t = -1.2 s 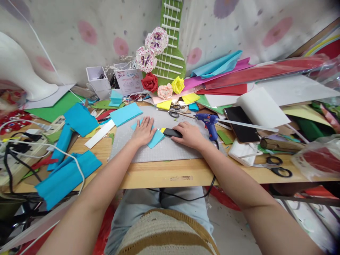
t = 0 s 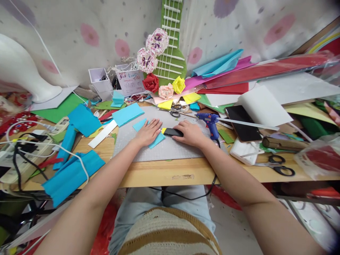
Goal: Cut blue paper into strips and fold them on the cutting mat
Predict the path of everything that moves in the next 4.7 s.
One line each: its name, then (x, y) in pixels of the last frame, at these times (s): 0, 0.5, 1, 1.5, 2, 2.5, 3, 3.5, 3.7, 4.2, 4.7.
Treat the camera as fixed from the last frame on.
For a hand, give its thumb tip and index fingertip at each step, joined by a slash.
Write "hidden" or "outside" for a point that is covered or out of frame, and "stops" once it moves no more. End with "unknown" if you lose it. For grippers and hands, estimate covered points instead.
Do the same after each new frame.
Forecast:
left hand: (160, 130)/(162, 123) (160, 131)/(162, 122) (160, 131)/(161, 121) (154, 126)/(150, 117) (156, 128)/(153, 119) unknown

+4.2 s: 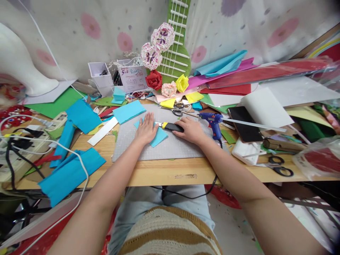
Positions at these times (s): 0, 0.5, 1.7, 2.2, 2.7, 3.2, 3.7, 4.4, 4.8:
black and yellow utility knife: (173, 127) (171, 126) (171, 125) (168, 125) (171, 123) (171, 120) (179, 122) (180, 123) (182, 124)
left hand: (157, 124)/(152, 113) (148, 122)/(146, 111) (155, 123)/(149, 112) (155, 123)/(150, 112) (155, 124)/(150, 114) (155, 124)/(151, 113) (154, 128)/(160, 120) (152, 127)/(156, 125) (152, 119)/(150, 116)
right hand: (173, 131)/(174, 125) (170, 131)/(172, 125) (171, 129)/(173, 124) (166, 130)/(168, 124) (170, 128)/(172, 122) (169, 125)/(171, 120) (178, 126)/(181, 120) (172, 123)/(170, 120) (165, 130)/(163, 123)

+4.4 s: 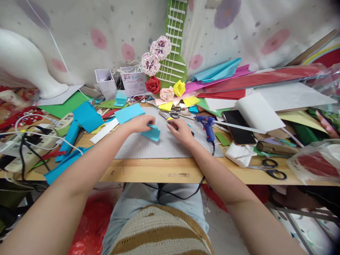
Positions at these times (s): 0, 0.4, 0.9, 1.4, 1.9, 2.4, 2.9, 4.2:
black and yellow utility knife: (176, 125) (178, 125) (178, 125) (176, 125) (179, 121) (175, 141) (178, 140) (179, 137)
left hand: (150, 128)/(153, 126) (150, 121)/(148, 118) (145, 126)/(141, 115) (146, 143)/(150, 140) (148, 135)/(148, 136) (149, 128)/(148, 129) (154, 123)/(154, 122) (158, 125)/(154, 118)
right hand: (168, 125)/(167, 121) (160, 130)/(159, 124) (162, 137)/(159, 127) (175, 129)/(176, 122) (178, 126)/(177, 119) (178, 146)/(173, 138) (180, 146)/(176, 138) (181, 141)/(177, 134)

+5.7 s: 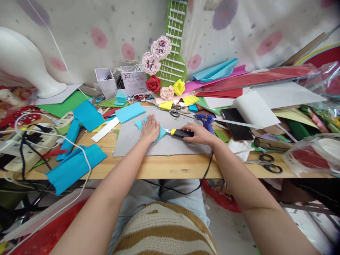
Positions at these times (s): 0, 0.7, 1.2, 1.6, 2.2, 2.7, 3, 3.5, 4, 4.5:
black and yellow utility knife: (182, 133) (176, 131) (178, 130) (178, 130) (175, 129) (172, 129) (172, 129) (174, 127) (168, 125) (168, 123)
right hand: (184, 138)/(180, 131) (178, 136)/(174, 129) (180, 135)/(177, 128) (180, 135)/(176, 128) (177, 134)/(174, 127) (175, 134)/(172, 127) (174, 134)/(171, 127) (176, 131)/(173, 125) (171, 130)/(167, 124) (171, 129)/(168, 122)

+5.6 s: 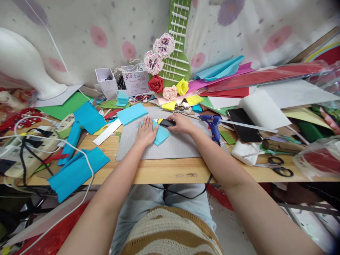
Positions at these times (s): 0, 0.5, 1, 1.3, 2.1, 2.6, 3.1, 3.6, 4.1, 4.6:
black and yellow utility knife: (168, 123) (171, 122) (180, 123) (182, 125) stops
folded light blue paper: (155, 132) (154, 131) (154, 131) (154, 133) (157, 128) (159, 124) (158, 126) (154, 124) (159, 125) (162, 124)
left hand: (157, 126)/(150, 119) (157, 126)/(151, 118) (144, 120)/(142, 113) (146, 130)/(143, 118) (148, 122)/(147, 120) (151, 123)/(150, 117) (160, 134)/(155, 118) (152, 125)/(151, 129) (137, 109)/(135, 108) (132, 117)/(128, 110)
right hand: (169, 127)/(166, 121) (171, 127)/(169, 120) (178, 125)/(179, 117) (169, 130)/(168, 124) (161, 130)/(160, 126) (161, 127)/(161, 121) (158, 134)/(156, 125) (158, 131)/(159, 126) (167, 130)/(169, 129) (169, 130)/(170, 130)

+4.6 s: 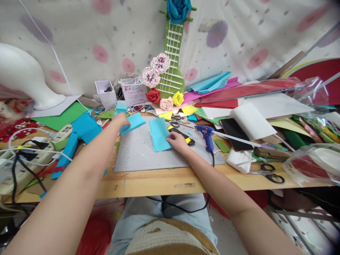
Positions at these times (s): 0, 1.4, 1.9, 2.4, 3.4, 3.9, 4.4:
folded light blue paper: (160, 134) hidden (135, 123) stops
folded light blue paper: (132, 123) (108, 111) (111, 111) (122, 121) (149, 144) (149, 153) (148, 153)
left hand: (131, 127)/(127, 119) (112, 113)/(106, 108) (109, 113)/(104, 103) unknown

